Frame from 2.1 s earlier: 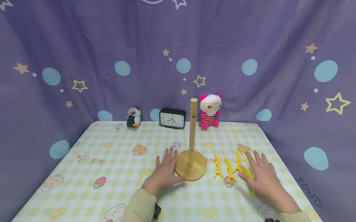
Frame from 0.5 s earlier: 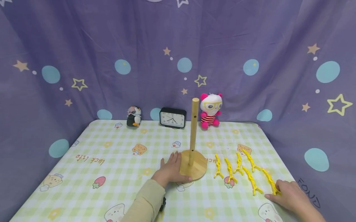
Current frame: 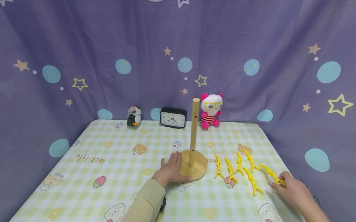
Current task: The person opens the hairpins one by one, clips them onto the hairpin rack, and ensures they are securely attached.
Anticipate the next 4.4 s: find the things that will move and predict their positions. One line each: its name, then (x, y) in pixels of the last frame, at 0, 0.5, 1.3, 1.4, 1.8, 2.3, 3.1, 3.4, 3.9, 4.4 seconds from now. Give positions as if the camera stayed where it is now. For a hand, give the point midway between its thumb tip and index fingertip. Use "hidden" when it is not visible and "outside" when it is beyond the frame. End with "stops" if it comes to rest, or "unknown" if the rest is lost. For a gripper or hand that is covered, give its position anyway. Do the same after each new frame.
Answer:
yellow hairpin: (272, 175) (236, 159) (197, 157) (194, 157) stops
right hand: (268, 182) (239, 163) (200, 158) (197, 158) (195, 160) (209, 157) (243, 160) (247, 164) (247, 169) (250, 162)

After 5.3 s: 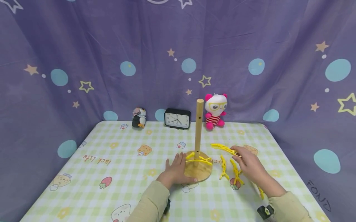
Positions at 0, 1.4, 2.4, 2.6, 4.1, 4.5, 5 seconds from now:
yellow hairpin: (225, 149) (198, 157) stops
yellow hairpin: (261, 191) (261, 191) (261, 191) (261, 191) (256, 180) (259, 179) (248, 164)
right hand: (227, 153) (201, 156) (235, 160) (242, 164) (255, 194) (258, 188) (249, 167)

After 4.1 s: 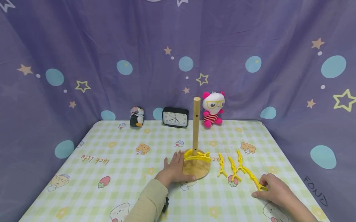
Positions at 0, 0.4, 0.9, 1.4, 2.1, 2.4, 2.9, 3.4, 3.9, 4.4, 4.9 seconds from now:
yellow hairpin: (253, 178) (256, 176) (246, 162) (216, 152) (194, 153) stops
right hand: (252, 190) (256, 185) (246, 165) (222, 155) (198, 153) (202, 151) (228, 151) (238, 161) (233, 169) (236, 171) (241, 169)

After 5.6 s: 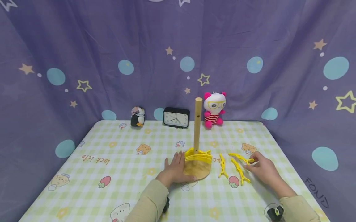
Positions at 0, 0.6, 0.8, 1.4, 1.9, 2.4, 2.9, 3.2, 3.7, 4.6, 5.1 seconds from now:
yellow hairpin: (240, 157) (229, 147) (221, 147) (201, 149) (197, 152) stops
yellow hairpin: (240, 171) (240, 171) (240, 171) (240, 171) (240, 171) (240, 171) (240, 171) (240, 171) (239, 170) (240, 170) (230, 153)
right hand: (243, 164) (233, 150) (227, 149) (206, 148) (201, 149) (218, 148) (234, 154) (240, 162) (238, 175) (237, 180) (230, 157)

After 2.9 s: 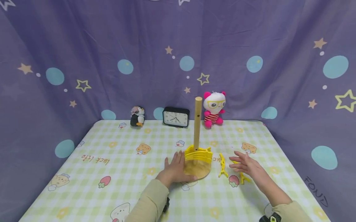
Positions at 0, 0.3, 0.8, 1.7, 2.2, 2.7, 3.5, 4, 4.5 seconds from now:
yellow hairpin: (241, 173) (241, 173) (240, 170) (240, 169) (230, 153) (205, 147) (198, 149) stops
right hand: (234, 153) (240, 161) (238, 175) (238, 179) (230, 157) (209, 148) (204, 149) (214, 159) (217, 169)

